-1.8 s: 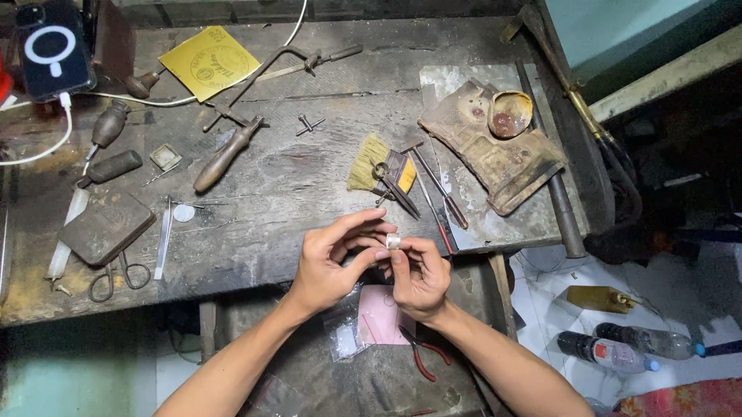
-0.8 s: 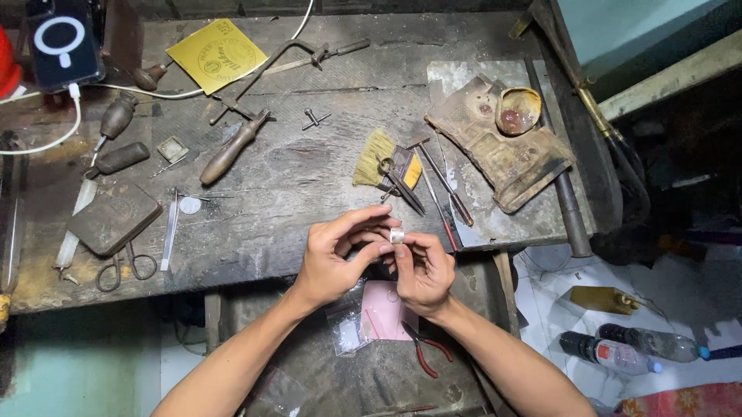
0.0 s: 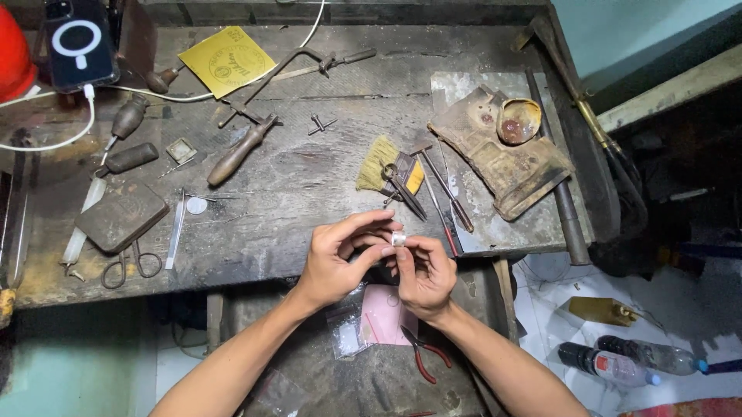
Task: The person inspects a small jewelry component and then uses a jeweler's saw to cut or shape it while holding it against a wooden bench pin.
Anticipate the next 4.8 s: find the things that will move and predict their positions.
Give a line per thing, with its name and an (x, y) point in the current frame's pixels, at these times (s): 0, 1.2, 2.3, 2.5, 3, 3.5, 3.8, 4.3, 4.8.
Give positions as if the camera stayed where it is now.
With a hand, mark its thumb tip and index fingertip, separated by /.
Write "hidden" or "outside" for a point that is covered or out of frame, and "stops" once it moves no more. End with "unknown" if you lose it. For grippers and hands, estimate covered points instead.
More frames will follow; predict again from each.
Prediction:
silver ring: (399, 239) (326, 217) stops
jeweler's saw with wooden handle: (255, 118) (260, 126) (422, 273) (403, 282) (397, 269) (356, 277) (322, 319) (321, 319) (396, 289)
white wax candle: (83, 221) (83, 221) (83, 221) (83, 221) (83, 221) (62, 248) (295, 320) (259, 294) (201, 197)
left hand: (392, 246)/(392, 215) (235, 173)/(229, 154) (184, 235)/(172, 227) (142, 237)/(65, 203) (62, 253)/(50, 225) (42, 288)/(40, 266) (258, 351)/(273, 326) (222, 342)/(240, 313) (184, 228)/(185, 208)
right hand: (404, 246)/(405, 242) (380, 278)/(387, 292) (390, 294)/(389, 272) (379, 294)/(374, 276) (377, 288)/(374, 270) (362, 293)/(358, 276) (355, 323)/(339, 301) (350, 329)/(343, 304) (392, 328)/(393, 310)

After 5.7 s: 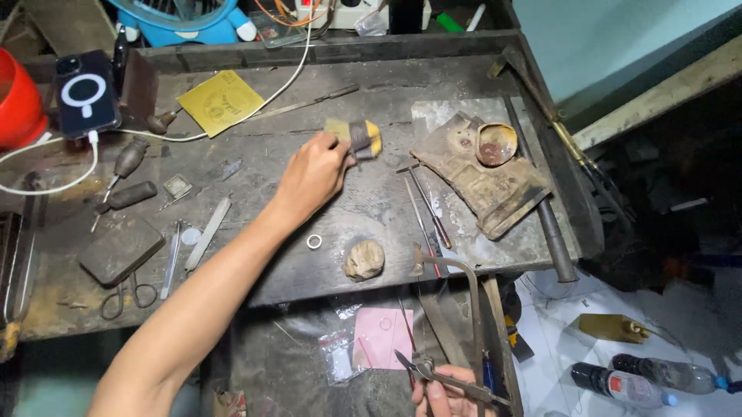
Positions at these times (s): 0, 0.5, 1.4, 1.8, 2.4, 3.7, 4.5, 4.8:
silver ring: (314, 241) (320, 244) (340, 253) stops
jeweler's saw with wooden handle: (470, 342) (480, 325) (384, 296) (355, 291) (355, 283) (351, 280) (356, 293) (361, 292)
yellow bristle brush: (356, 138) (346, 126) stops
left hand: (351, 159)/(343, 148) (322, 248)/(327, 237) (339, 258)/(339, 247) (337, 255)/(335, 249) (335, 254)/(335, 248) stops
right hand: (430, 381)/(427, 369) (431, 377)/(448, 344) (378, 349)/(382, 327) (370, 334)/(365, 307) (367, 324)/(364, 300) (360, 319)/(359, 296) (369, 332)/(366, 308) (368, 336)/(371, 318)

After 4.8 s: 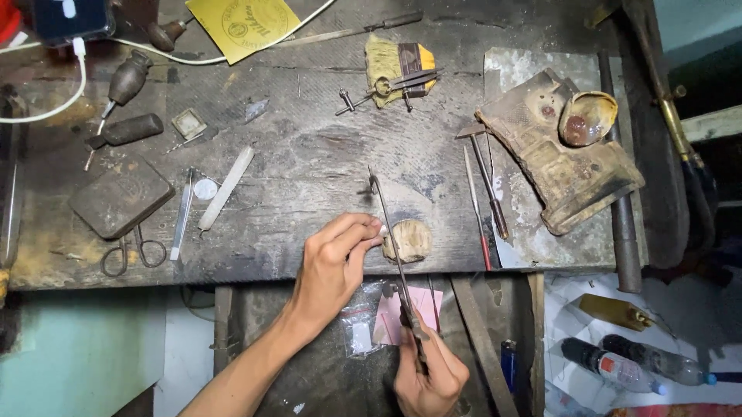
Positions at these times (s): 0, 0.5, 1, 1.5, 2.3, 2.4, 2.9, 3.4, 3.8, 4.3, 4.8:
jeweler's saw with wooden handle: (402, 280) (393, 262) (393, 262) (396, 263) (409, 286) (409, 286) (417, 271) (404, 264) (396, 264) (400, 284) (403, 284)
right hand: (406, 330)/(411, 312) (399, 313)/(403, 291) (397, 314)/(400, 296) (399, 313)/(402, 295) (407, 335)/(407, 325) (407, 335)/(408, 325) (404, 323)/(410, 299) (400, 311)/(403, 292) (399, 313)/(403, 297) (404, 336)/(408, 319) (404, 336)/(416, 315)

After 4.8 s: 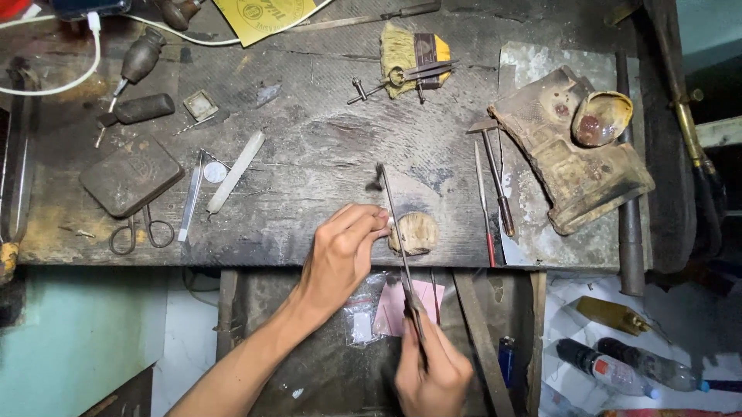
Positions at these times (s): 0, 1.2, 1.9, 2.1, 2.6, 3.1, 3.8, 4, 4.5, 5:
jeweler's saw with wooden handle: (407, 275) (405, 278) (409, 287) (401, 263) (483, 292) (408, 283) (401, 264) (403, 277) (401, 260) (405, 292)
right hand: (406, 326)/(419, 306) (411, 328)/(417, 307) (415, 338)/(422, 318) (408, 316)/(415, 290) (450, 333)/(460, 312) (416, 333)/(417, 309) (407, 318)/(413, 296) (408, 327)/(412, 306) (404, 315)/(413, 291) (411, 337)/(415, 312)

